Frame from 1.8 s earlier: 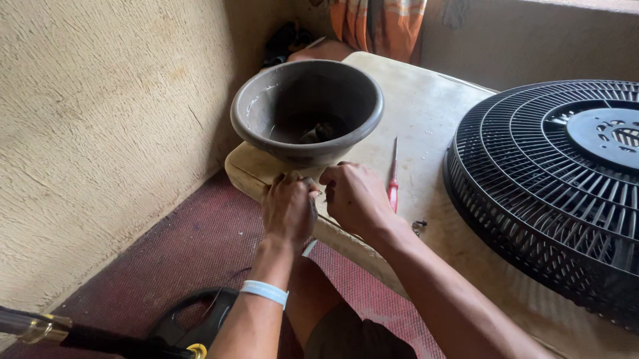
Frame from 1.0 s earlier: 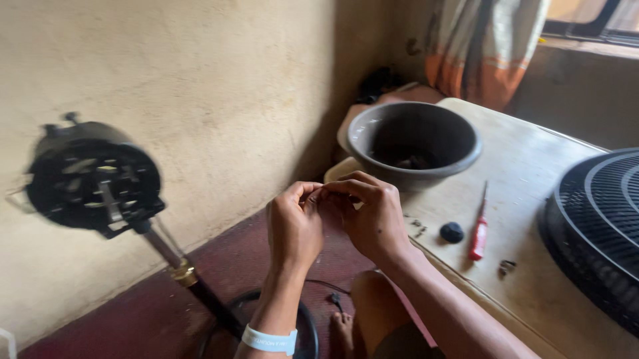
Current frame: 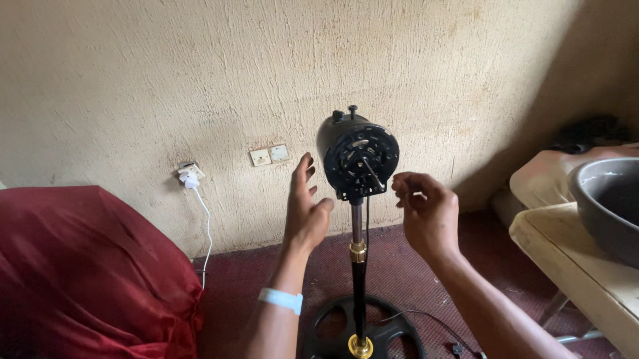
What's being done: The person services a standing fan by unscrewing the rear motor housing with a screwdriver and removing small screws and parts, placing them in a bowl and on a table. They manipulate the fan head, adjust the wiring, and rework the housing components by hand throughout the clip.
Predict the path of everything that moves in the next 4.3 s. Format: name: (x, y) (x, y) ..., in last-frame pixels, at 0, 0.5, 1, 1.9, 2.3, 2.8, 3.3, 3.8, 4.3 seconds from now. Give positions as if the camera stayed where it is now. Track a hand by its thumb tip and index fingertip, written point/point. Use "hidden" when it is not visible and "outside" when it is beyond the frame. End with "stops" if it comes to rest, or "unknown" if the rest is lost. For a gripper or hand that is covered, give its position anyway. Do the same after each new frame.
small metal screw: (394, 182) (406, 156) (403, 163) hidden hidden (375, 137) (372, 137) (372, 136) (377, 134)
left hand: (328, 200)/(305, 155) (375, 196)/(353, 151) (365, 194)/(346, 162) (363, 192)/(348, 175) (362, 192)/(356, 175) (365, 197)/(338, 160) (371, 199)/(356, 176) (368, 193)/(317, 146) (372, 194)/(329, 135)
right hand: (397, 185)/(396, 180) (411, 156)/(410, 157) (407, 162)/(408, 157) (394, 129)/(398, 121) (393, 135)/(393, 131) (378, 136)/(384, 126) (374, 134)/(382, 126) (376, 135)/(385, 126) (380, 134)/(391, 128)

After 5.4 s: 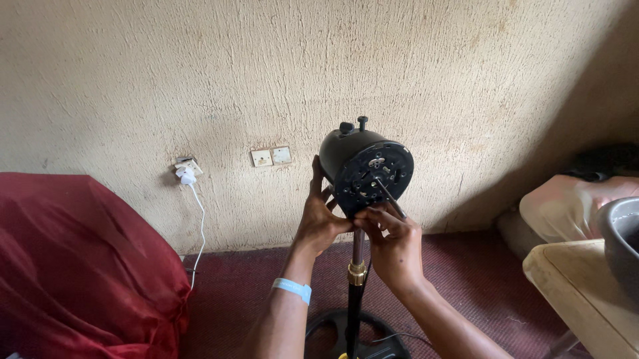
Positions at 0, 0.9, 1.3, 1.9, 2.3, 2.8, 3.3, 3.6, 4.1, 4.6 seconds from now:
left hand: (360, 224)/(315, 158) (366, 223)/(310, 157) (366, 221)/(305, 157) (367, 225)/(307, 157) (370, 226)/(302, 158) (370, 224)/(305, 159) (373, 236)/(308, 174) (352, 264)/(328, 234) (507, 302)/(519, 284) outside
right hand: (361, 219)/(359, 215) (358, 217)/(357, 213) (359, 216)/(364, 217) (359, 218)/(360, 215) (366, 221)/(364, 215) (356, 221)/(361, 216) (362, 226)/(375, 218) (418, 231)/(422, 228) (614, 303)/(606, 283) outside

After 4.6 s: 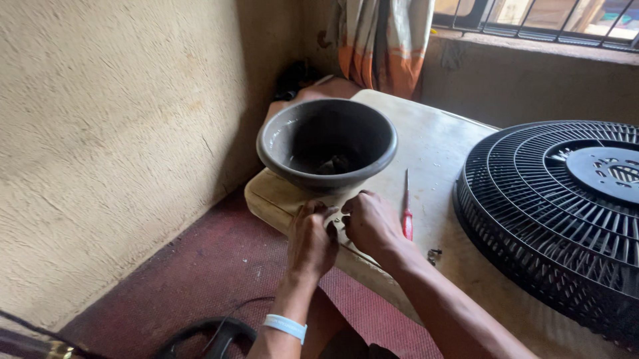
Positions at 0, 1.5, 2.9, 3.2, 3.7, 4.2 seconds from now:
red-handled screwdriver: (407, 209) (406, 204) (38, 332) outside (54, 334) (24, 342)
left hand: (328, 229)/(335, 208) (390, 206)/(402, 198) outside outside outside outside
right hand: (352, 219)/(346, 211) (401, 201)/(411, 220) outside/(93, 331) outside/(44, 355) (115, 357)/(108, 340) outside/(49, 343)

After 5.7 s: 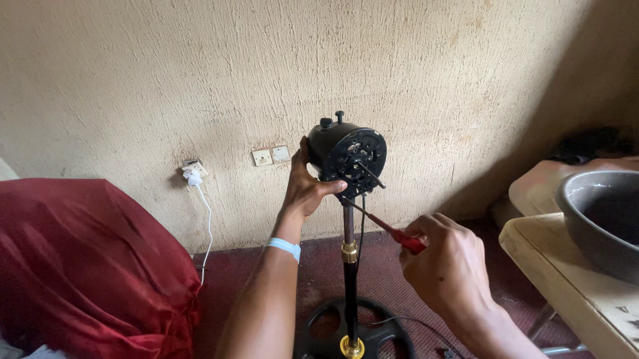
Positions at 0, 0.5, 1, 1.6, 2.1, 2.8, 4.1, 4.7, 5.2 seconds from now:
left hand: (345, 188)/(304, 138) (345, 186)/(306, 138) (344, 187)/(313, 137) (344, 186)/(315, 136) (345, 186)/(326, 139) (343, 187)/(322, 138) (345, 187)/(324, 142) (344, 186)/(312, 136) (345, 187)/(321, 137)
right hand: (404, 246)/(406, 231) (406, 248)/(407, 235) (407, 238)/(407, 232) (403, 235)/(418, 245) (403, 237)/(407, 231) (404, 231)/(420, 234) (403, 233)/(408, 229) (400, 224)/(413, 228) (404, 240)/(410, 233)

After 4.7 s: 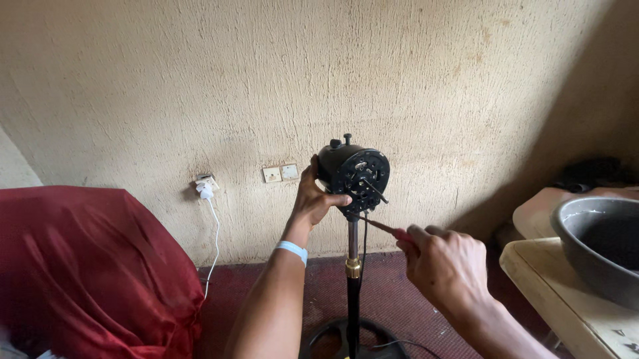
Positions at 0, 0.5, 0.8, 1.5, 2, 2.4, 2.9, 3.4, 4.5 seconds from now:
red-handled screwdriver: (391, 231) (387, 240) (384, 241) (385, 241) (386, 241) (392, 242) (387, 240) (385, 243) (412, 242)
left hand: (348, 201)/(321, 155) (349, 203)/(329, 156) (349, 201)/(328, 156) (349, 201)/(328, 157) (350, 202)/(327, 160) (350, 202)/(336, 162) (350, 201)/(330, 159) (350, 201)/(335, 161) (352, 203)/(319, 150)
right hand: (397, 236)/(410, 241) (402, 253)/(407, 247) (397, 255)/(408, 270) (398, 258)/(407, 262) (397, 256)/(401, 255) (409, 258)/(412, 251) (401, 255)/(403, 260) (400, 265)/(400, 249) (423, 259)/(427, 254)

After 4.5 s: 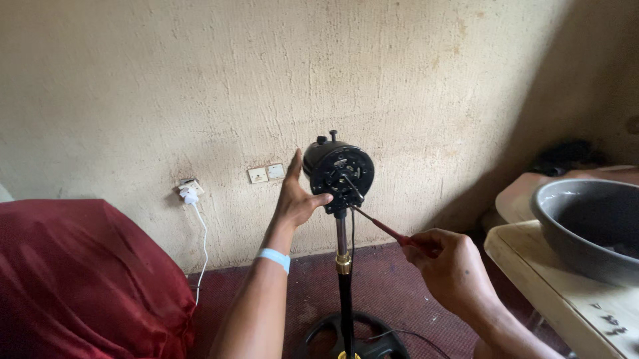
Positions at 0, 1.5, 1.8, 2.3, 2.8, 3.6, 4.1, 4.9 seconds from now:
red-handled screwdriver: (394, 234) outside outside outside outside outside hidden hidden
left hand: (335, 199)/(299, 148) outside outside outside (583, 308)/(596, 300) (530, 284)/(543, 269) (395, 227)/(412, 216) (362, 158)/(362, 151)
right hand: (405, 250)/(409, 245) outside outside outside (617, 320)/(614, 320) (557, 289)/(561, 285) (412, 237)/(404, 236) (383, 199)/(374, 202)

